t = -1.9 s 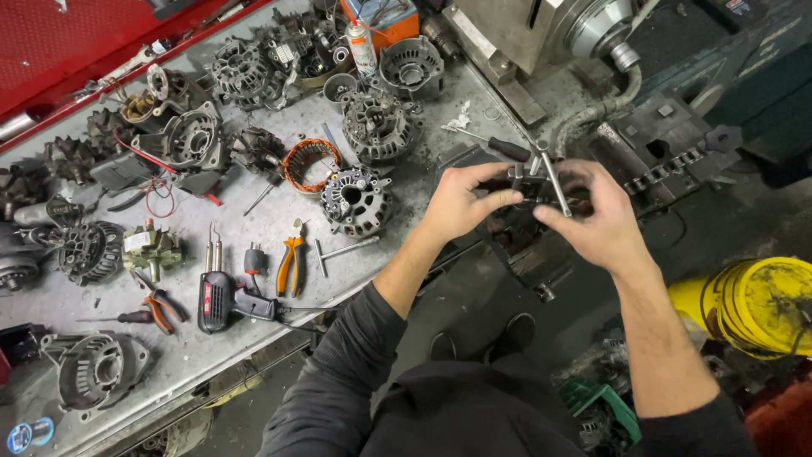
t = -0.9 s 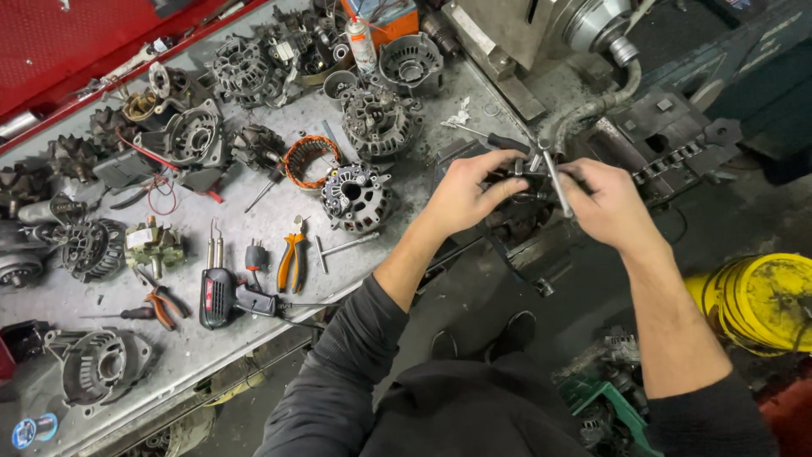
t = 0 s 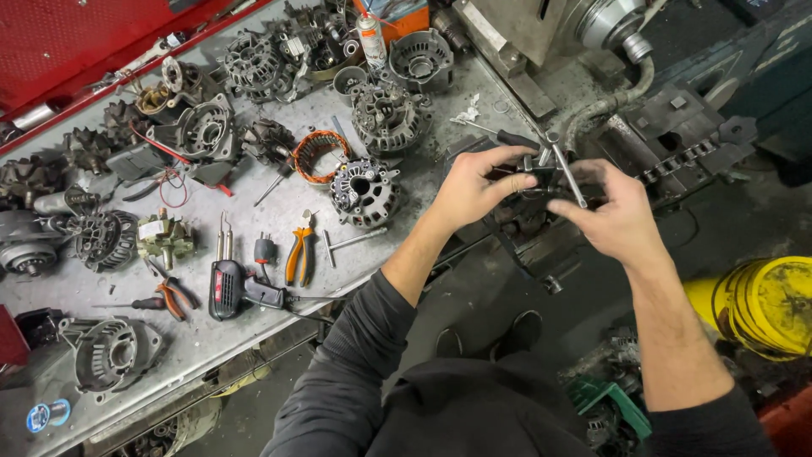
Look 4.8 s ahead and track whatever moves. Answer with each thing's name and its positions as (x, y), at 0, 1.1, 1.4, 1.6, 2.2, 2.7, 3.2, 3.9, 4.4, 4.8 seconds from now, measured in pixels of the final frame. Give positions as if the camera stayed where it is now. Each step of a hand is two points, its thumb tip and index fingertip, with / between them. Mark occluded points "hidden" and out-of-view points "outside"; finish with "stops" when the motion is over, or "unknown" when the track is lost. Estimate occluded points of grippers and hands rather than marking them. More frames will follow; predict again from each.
left hand: (533, 183)/(532, 154) (532, 184)/(536, 152) (537, 183)/(539, 150) (536, 186)/(540, 149) (537, 191)/(540, 154) (531, 192)/(532, 159) (530, 189)/(526, 158) (525, 187)/(520, 156) (525, 186)/(512, 166) (533, 194)/(517, 149)
right hand: (557, 199)/(565, 177) (562, 185)/(558, 166) (545, 210)/(561, 169) (549, 203)/(567, 172) (571, 180)/(568, 171) (567, 187)/(564, 172) (555, 201)/(561, 175) (554, 204)/(564, 186) (556, 194)/(564, 179) (602, 164)/(606, 154)

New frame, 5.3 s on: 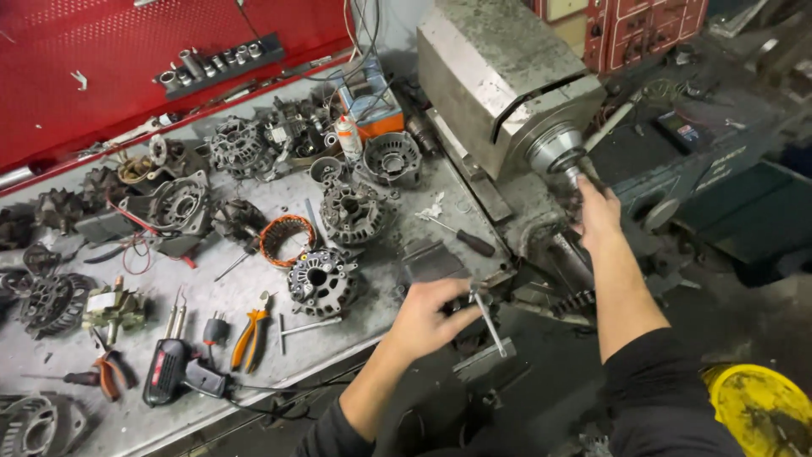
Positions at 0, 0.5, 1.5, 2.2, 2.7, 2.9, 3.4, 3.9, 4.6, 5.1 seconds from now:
bearing puller with sliding steel handle: (480, 308) (480, 307) (515, 286) (512, 285) (513, 287) (514, 282) (513, 280) (518, 277) stops
short silver metal cylinder: (576, 178) (589, 201) (516, 330) (509, 315) (518, 312) (517, 308) (511, 302) (503, 298) (506, 300) (498, 306)
left hand: (482, 312)/(478, 290) (483, 315)/(473, 284) (504, 296)/(516, 278) (522, 343)/(516, 282) (535, 332)/(523, 275) (534, 329)/(519, 269) (532, 327)/(513, 261) (528, 321)/(510, 264) stops
right hand: (582, 177)/(588, 181) (589, 196)/(584, 196) (508, 324)/(537, 314) (517, 318)/(531, 312) (532, 313)/(529, 297) (529, 301)/(527, 286) (523, 297)/(522, 284) (523, 295)/(520, 282) (532, 287)/(530, 269) (546, 354)/(551, 356)

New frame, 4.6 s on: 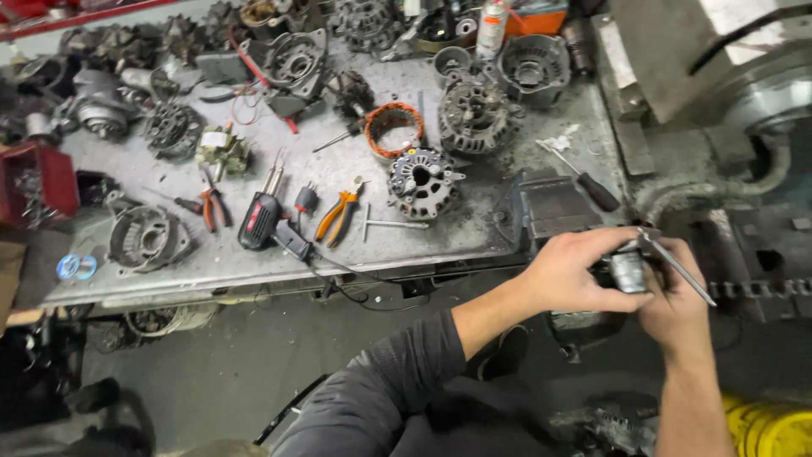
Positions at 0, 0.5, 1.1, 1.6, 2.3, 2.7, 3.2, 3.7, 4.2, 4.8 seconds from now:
steel T-handle socket wrench: (396, 225) (396, 225) (380, 220) (482, 241) (702, 286) (686, 263) (674, 273) (686, 275) (687, 269) (683, 250)
left hand: (640, 303)/(641, 238) (639, 305)/(637, 237) (636, 296)/(634, 231) (633, 286)/(636, 224) (649, 302)/(665, 249) (651, 297)/(670, 247) (651, 304)/(670, 254) (650, 298)/(664, 254) (652, 299)/(672, 249) (647, 294)/(661, 244)
right hand: (641, 265)/(647, 245) (634, 337)/(637, 340) (391, 242)/(381, 224) (455, 316)/(457, 293) (709, 294)/(735, 280) (707, 277)/(724, 258) (690, 271)/(706, 269) (717, 270)/(719, 264) (704, 273)/(702, 266) (713, 254)/(716, 244)

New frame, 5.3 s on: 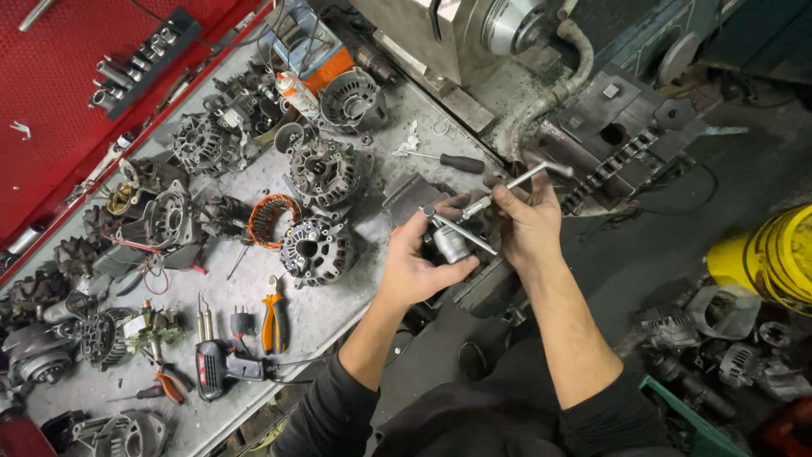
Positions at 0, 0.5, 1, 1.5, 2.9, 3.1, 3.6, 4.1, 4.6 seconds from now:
right hand: (499, 191)/(519, 164) (541, 167)/(542, 154) (525, 179)/(518, 179) (527, 174)/(517, 178) (504, 187)/(489, 180) (502, 179)/(497, 178) (499, 184)/(488, 178) (502, 185)/(500, 184) (500, 189)/(495, 179)

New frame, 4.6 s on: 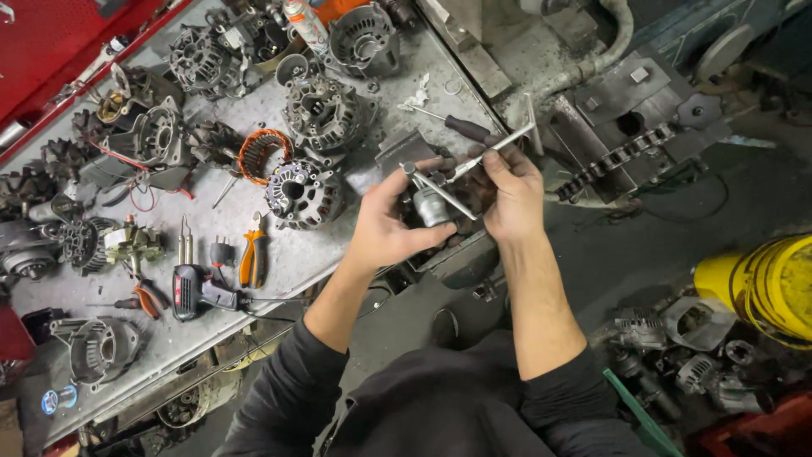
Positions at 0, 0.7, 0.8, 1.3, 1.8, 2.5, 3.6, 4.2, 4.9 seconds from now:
steel T-handle socket wrench: (492, 151) (501, 158) (501, 160) (519, 176) (513, 172) (506, 172) (506, 169) (501, 168) (514, 168)
right hand: (490, 153)/(488, 142) (487, 158)/(497, 151) (494, 156)/(503, 150) (506, 174)/(514, 165) (505, 173)/(502, 171) (515, 170)/(543, 144) (545, 143)/(539, 113) (558, 147)/(542, 112) (561, 153)/(548, 141)

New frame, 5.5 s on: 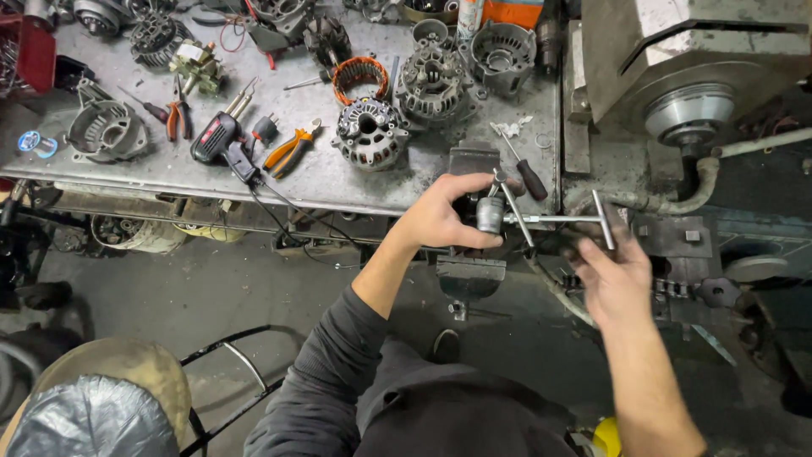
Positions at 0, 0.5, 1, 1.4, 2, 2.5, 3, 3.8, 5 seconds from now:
steel T-handle socket wrench: (558, 218) (558, 213) (562, 211) (584, 220) (550, 202) (550, 206) (562, 202) (553, 198) (554, 207)
right hand: (584, 244)/(598, 211) (577, 212)/(576, 205) (582, 203)/(578, 198) (609, 212)/(602, 214) (571, 196)/(597, 187) (602, 197)/(598, 203) (603, 215)/(606, 178) (575, 227)/(597, 167) (596, 143)/(568, 209)

